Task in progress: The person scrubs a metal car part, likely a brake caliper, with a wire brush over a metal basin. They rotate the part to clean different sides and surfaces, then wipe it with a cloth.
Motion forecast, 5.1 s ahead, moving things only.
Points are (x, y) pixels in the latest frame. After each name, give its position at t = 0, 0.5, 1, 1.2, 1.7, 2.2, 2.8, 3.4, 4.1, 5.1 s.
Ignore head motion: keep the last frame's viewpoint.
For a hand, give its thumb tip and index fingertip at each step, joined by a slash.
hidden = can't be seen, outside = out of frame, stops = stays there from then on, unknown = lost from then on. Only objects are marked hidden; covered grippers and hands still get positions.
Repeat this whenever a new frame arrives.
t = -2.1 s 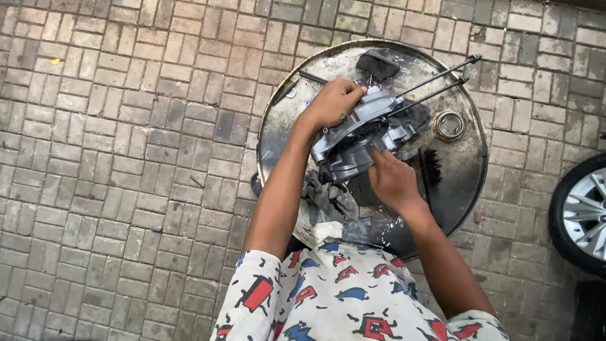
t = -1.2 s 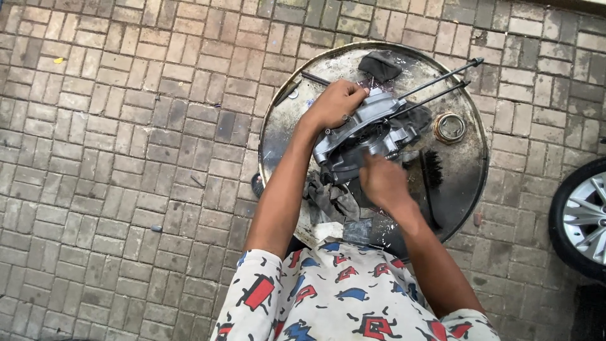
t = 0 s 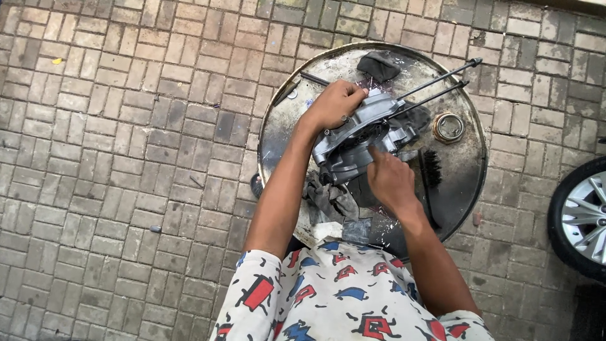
right hand: (373, 167)/(366, 153) (368, 171)/(369, 165) (370, 173)/(363, 158) (372, 167)/(370, 149) (371, 170)/(369, 150) (374, 170)/(374, 148) (362, 176)/(359, 163) (358, 175)/(349, 164) (366, 179)/(359, 162) (368, 181)/(365, 163)

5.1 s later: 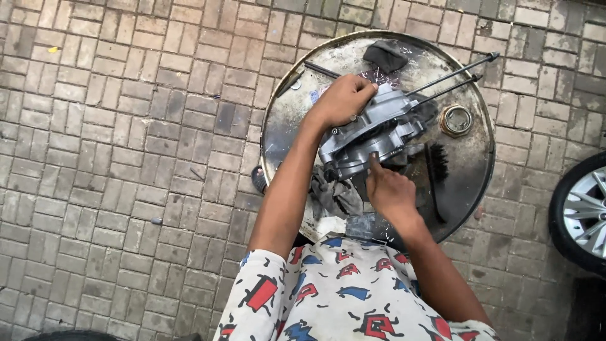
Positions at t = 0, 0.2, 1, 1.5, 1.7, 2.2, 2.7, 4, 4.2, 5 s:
small gray sandpaper piece: (374, 155) (375, 146) (367, 154) (382, 145) (375, 149) (406, 157) (384, 147) hidden hidden (379, 154)
right hand: (373, 175)/(370, 157) (372, 166)/(374, 145) (366, 175)/(357, 163) (386, 166)/(378, 153) (378, 168)/(374, 156) (395, 155)/(400, 143) (376, 147)/(384, 148) (385, 145)/(386, 157) (376, 150)/(376, 160) (369, 153)/(373, 154)

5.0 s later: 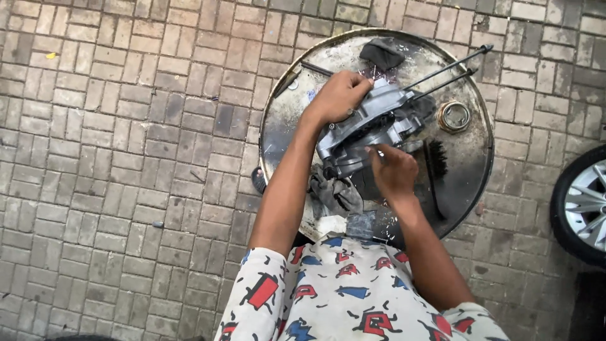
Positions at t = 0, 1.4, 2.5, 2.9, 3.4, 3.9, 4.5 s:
right hand: (368, 150)/(372, 151) (357, 163)/(352, 164) (351, 187)/(348, 186) (346, 184)/(346, 184) (350, 175)/(350, 178) (367, 183)/(368, 177) (366, 181)/(368, 170)

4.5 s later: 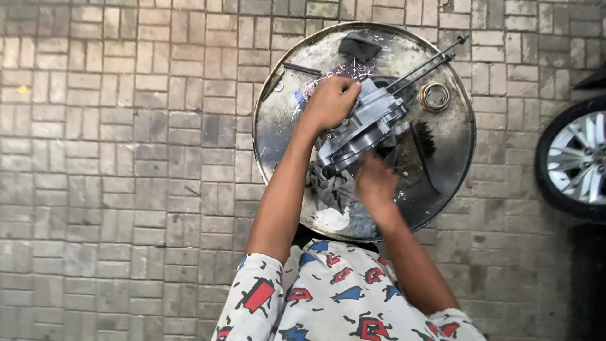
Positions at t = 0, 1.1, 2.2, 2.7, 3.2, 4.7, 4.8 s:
right hand: (363, 170)/(363, 159) (357, 169)/(357, 162) (366, 160)/(364, 157) (374, 150)/(373, 146) (394, 148)/(404, 134) (388, 134)/(390, 136) (390, 134)/(390, 135)

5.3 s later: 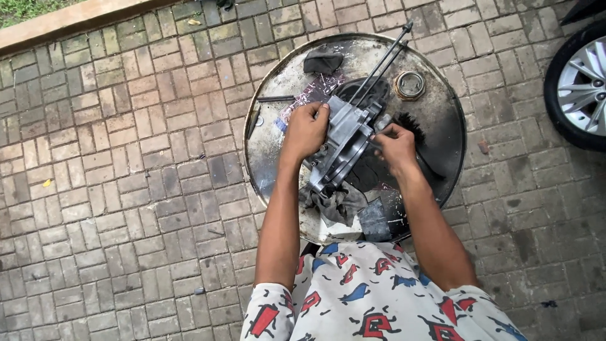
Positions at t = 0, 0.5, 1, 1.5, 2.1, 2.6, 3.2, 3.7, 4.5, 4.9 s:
small gray sandpaper piece: (376, 142) (375, 142) (374, 142) (384, 132) (382, 140) (381, 138) (377, 140) stops
right hand: (376, 137)/(377, 137) (375, 137)/(376, 136) (375, 137)/(375, 137) (379, 132)/(383, 127) (374, 142)/(374, 138) (376, 140)/(374, 136) (376, 142)/(371, 143) stops

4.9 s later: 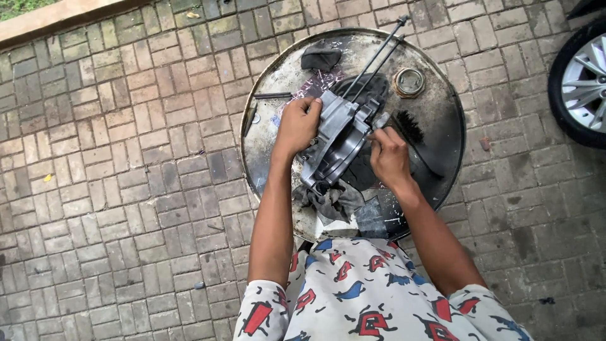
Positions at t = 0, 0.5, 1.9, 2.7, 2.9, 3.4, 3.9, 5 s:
silver engine crankcase with long studs: (337, 138) (339, 137) (337, 137) (337, 137) (339, 138) (341, 139) (341, 138) (336, 126)
small gray sandpaper piece: (370, 137) hidden (365, 149) (337, 176) (343, 173) (347, 168) (339, 178) (355, 148)
left hand: (320, 104)/(320, 120) (323, 107)/(322, 123) (319, 103)/(318, 120) (320, 104)/(320, 121) (321, 105)/(321, 122) (324, 106)/(324, 123) (323, 103)/(324, 121) (310, 91)/(312, 105)
right hand: (373, 140)/(368, 143) (374, 137)/(369, 140) (359, 153)/(354, 152) (335, 178)/(330, 177) (340, 177)/(336, 175) (345, 168)/(342, 167) (337, 176)/(334, 176) (355, 148)/(356, 147)

